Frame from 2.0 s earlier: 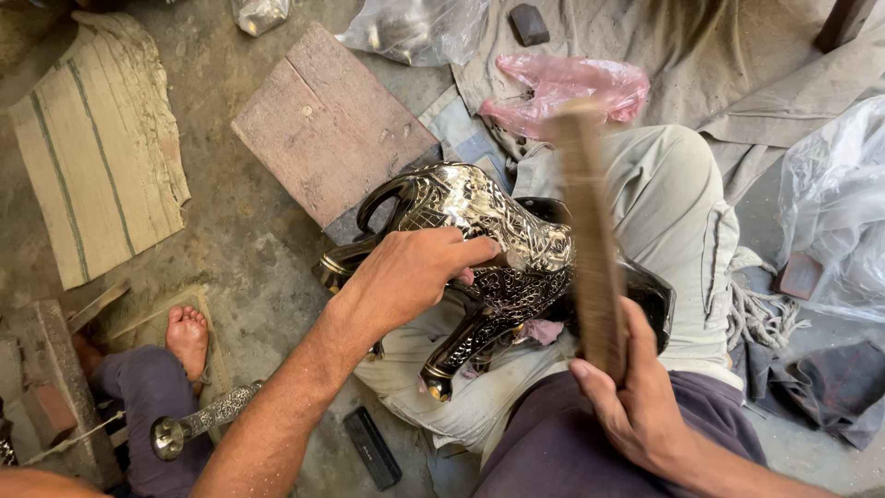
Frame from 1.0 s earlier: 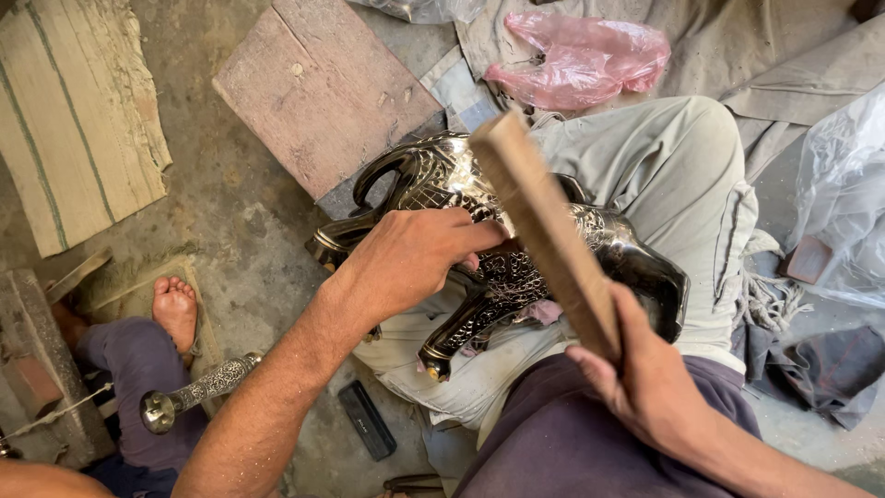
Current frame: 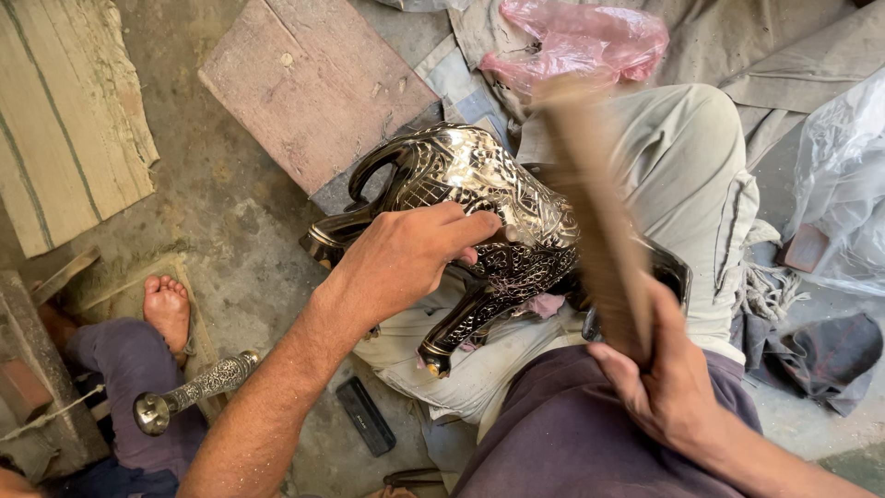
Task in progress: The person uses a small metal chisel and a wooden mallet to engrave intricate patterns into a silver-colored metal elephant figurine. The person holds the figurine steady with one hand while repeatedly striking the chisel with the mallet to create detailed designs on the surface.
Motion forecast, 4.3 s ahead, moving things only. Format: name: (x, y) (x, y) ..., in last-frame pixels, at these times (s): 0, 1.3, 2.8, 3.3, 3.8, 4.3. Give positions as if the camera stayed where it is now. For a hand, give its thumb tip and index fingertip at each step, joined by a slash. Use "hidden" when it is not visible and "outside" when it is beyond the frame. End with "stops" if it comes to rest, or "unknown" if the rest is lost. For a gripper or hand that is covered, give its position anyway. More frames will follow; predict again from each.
wooden stick mallet: (597, 221) (773, 95) (631, 223) (675, 207) (717, 198) (629, 231)
small metal chisel: (494, 228) (456, 224) (474, 243) (481, 245) (487, 247) hidden
left hand: (456, 240)/(492, 226) (449, 240)/(453, 207) (461, 248)/(472, 226) (460, 250)/(481, 226) (460, 251)/(486, 230) (447, 261)/(477, 247)
right hand: (596, 348)/(644, 277) (657, 235)/(691, 194) (640, 207)/(661, 178) (651, 202)/(686, 173) (664, 191)/(674, 186) (646, 201)/(665, 176)

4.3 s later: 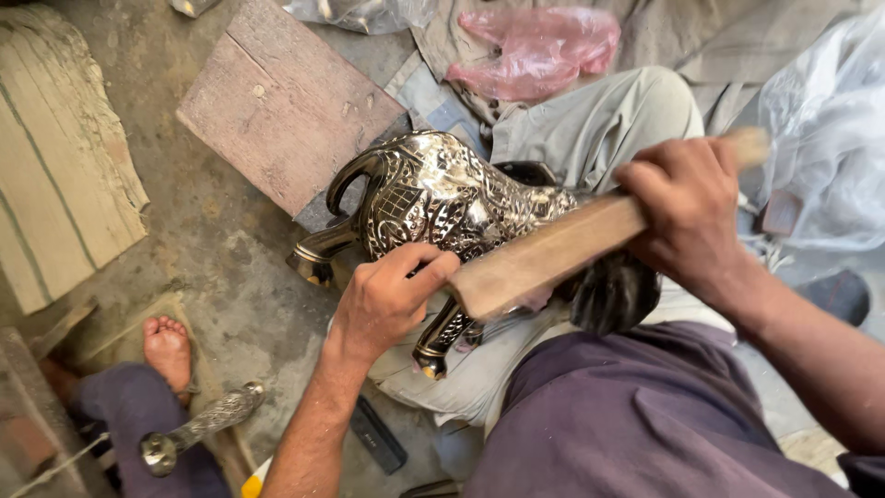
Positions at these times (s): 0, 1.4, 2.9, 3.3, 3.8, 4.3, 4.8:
wooden stick mallet: (595, 231) (659, 121) (674, 188) (554, 154) (482, 130) (558, 145) outside
small metal chisel: hidden (355, 264) (469, 239) (429, 216) (384, 222) (353, 224) (382, 211)
left hand: (425, 272)/(453, 257) (378, 256)/(359, 253) (429, 237)/(462, 221) (407, 233)/(428, 194) (402, 231)/(381, 212) (373, 236)/(350, 210) (387, 237)/(368, 201)
right hand: (607, 202)/(622, 178) (642, 191)/(681, 154) (626, 213)/(656, 183) (613, 163)/(597, 132) (553, 130)/(520, 81) (643, 141)/(601, 90) (601, 116)/(594, 71)

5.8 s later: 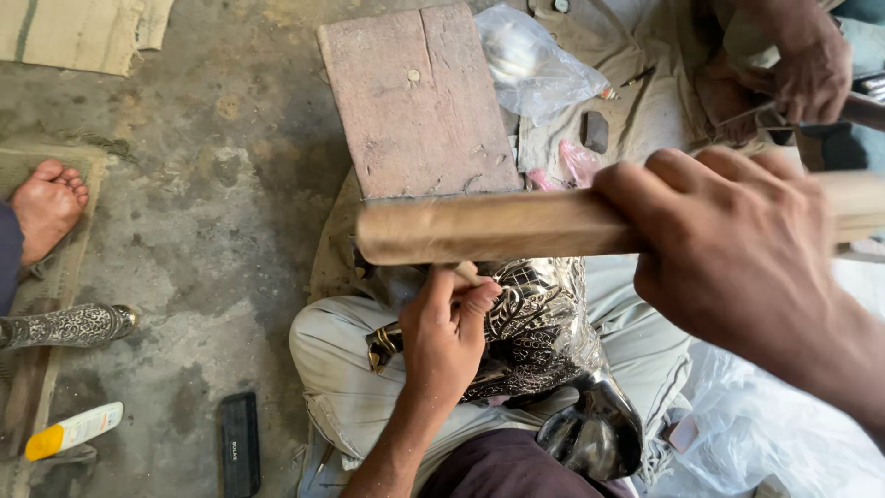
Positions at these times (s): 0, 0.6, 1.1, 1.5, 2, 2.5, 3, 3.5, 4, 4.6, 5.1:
wooden stick mallet: (595, 223) (674, 289) (665, 303) (681, 311) (702, 273) (656, 299) (658, 297) (689, 244) (664, 297) (722, 238) (758, 221)
small metal chisel: (470, 275) (567, 271) (575, 292) (579, 286) (570, 282) (572, 284) (571, 289) (567, 282) (562, 294) (575, 282) (576, 273)
left hand: (495, 286)/(478, 282) (558, 293)/(574, 257) (550, 304)/(583, 276) (555, 300)/(579, 277) (547, 293)/(581, 273) (555, 296)/(574, 276) (570, 304)/(574, 274) (551, 297)/(578, 272) (556, 301)/(568, 280) (568, 301)/(576, 275) (557, 291)/(585, 256)
right hand: (653, 217)/(623, 194) (675, 339)/(701, 315) (684, 329)/(692, 295) (702, 331)/(705, 293) (712, 309)/(726, 279) (683, 319)/(679, 291) (679, 310)/(679, 280) (663, 314)/(672, 296) (683, 316)/(688, 284) (671, 305)/(686, 283) (676, 303)/(689, 290)

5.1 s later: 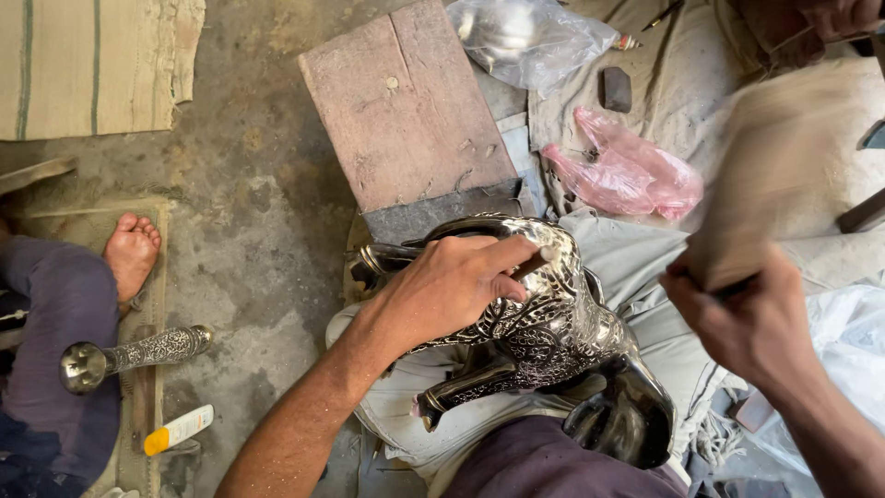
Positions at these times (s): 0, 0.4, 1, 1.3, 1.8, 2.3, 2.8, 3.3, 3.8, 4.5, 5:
wooden stick mallet: (761, 180) (694, 210) (714, 190) (645, 260) (549, 112) (532, 166) (542, 174) (492, 83) (606, 179) (596, 176) (627, 175)
small metal chisel: (534, 263) (535, 260) (540, 249) (456, 233) (461, 252) (480, 246) (472, 244) (469, 234) (496, 244) (486, 242) (503, 244)
left hand: (518, 284)/(540, 245) (527, 284)/(536, 244) (536, 276)/(540, 231) (487, 250)/(470, 231) (488, 257)/(473, 264) (497, 260)/(480, 243) (493, 256)/(479, 251) (489, 246)/(473, 248) (507, 257)/(492, 219) (500, 253)/(484, 232) (519, 262)/(501, 227)
right hand: (675, 283)/(690, 268) (688, 274)/(700, 257) (692, 274)/(722, 230) (677, 320)/(688, 258) (644, 235)/(640, 110) (638, 193)/(612, 128) (631, 167)/(590, 119) (599, 189)/(587, 100) (697, 194)/(645, 141) (702, 186)/(648, 136) (715, 186)/(679, 140)

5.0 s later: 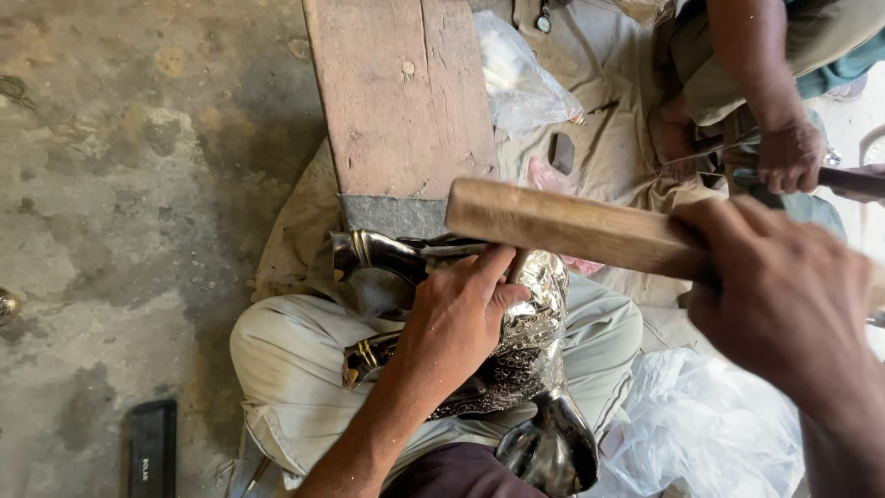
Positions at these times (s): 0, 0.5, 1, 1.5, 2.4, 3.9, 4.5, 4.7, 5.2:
wooden stick mallet: (629, 238) (603, 208) (635, 242) (620, 252) (614, 234) (609, 369) (626, 262) (655, 178) (592, 285)
small metal chisel: (516, 266) (515, 255) (515, 262) (487, 277) hidden (433, 316) (481, 288) stops
left hand: (528, 287)/(518, 247) (530, 278)/(512, 251) (529, 279)/(514, 246) (514, 288)/(493, 277) (497, 295)/(483, 288) (469, 324)/(442, 297) (508, 297)/(487, 281) (500, 303)/(483, 292) (479, 313)/(468, 310)
right hand: (701, 269)/(685, 224) (694, 269)/(685, 216) (700, 272)/(683, 227) (680, 289)/(680, 273) (703, 252)/(711, 210) (582, 391)/(594, 387) (707, 299)/(687, 253) (713, 250)/(713, 210) (692, 293)/(674, 244)

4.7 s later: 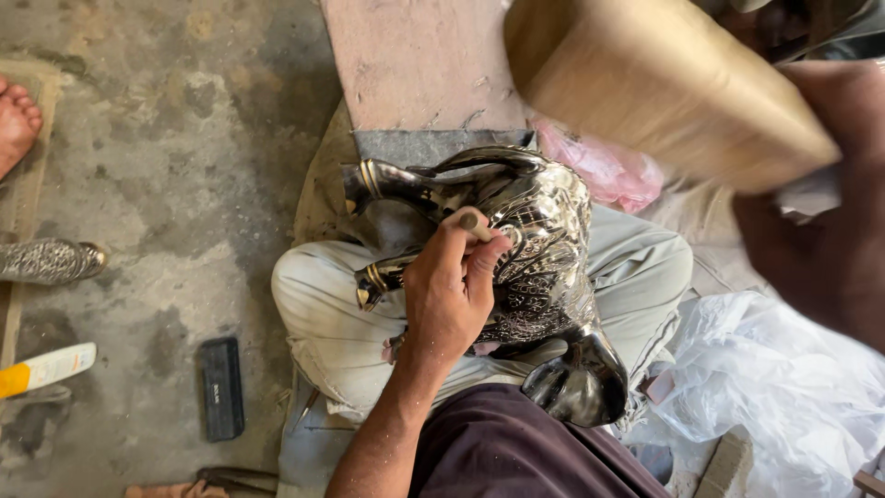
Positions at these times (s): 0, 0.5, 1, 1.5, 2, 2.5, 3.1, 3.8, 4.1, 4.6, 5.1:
wooden stick mallet: (671, 90) (591, 215) (612, 214) (665, 169) (736, 126) (791, 134) (610, 213) (695, 272) (679, 304) (723, 321) (672, 310)
small metal chisel: (480, 230) (484, 233) (488, 236) (492, 240) (479, 241) (478, 244) (487, 232) (499, 216) (574, 271) (592, 278) (586, 284)
left hand: (504, 243)/(487, 233) (488, 255)/(478, 254) (492, 252)/(480, 246) (511, 247)/(492, 227) (507, 249)/(491, 234) (506, 248)/(491, 236) (497, 257)/(479, 241) (516, 235)/(504, 216) (551, 280)/(590, 253) (556, 272)/(596, 265) (555, 289)/(594, 270)
right hand: (744, 168)/(739, 118) (704, 216)/(677, 160) (749, 222)/(720, 176) (726, 190)/(724, 143) (734, 213)/(727, 151) (706, 187)/(736, 132) (720, 222)/(732, 163) (727, 300)/(735, 263) (693, 317)/(704, 299) (694, 310)/(703, 309) (689, 317)/(705, 315)

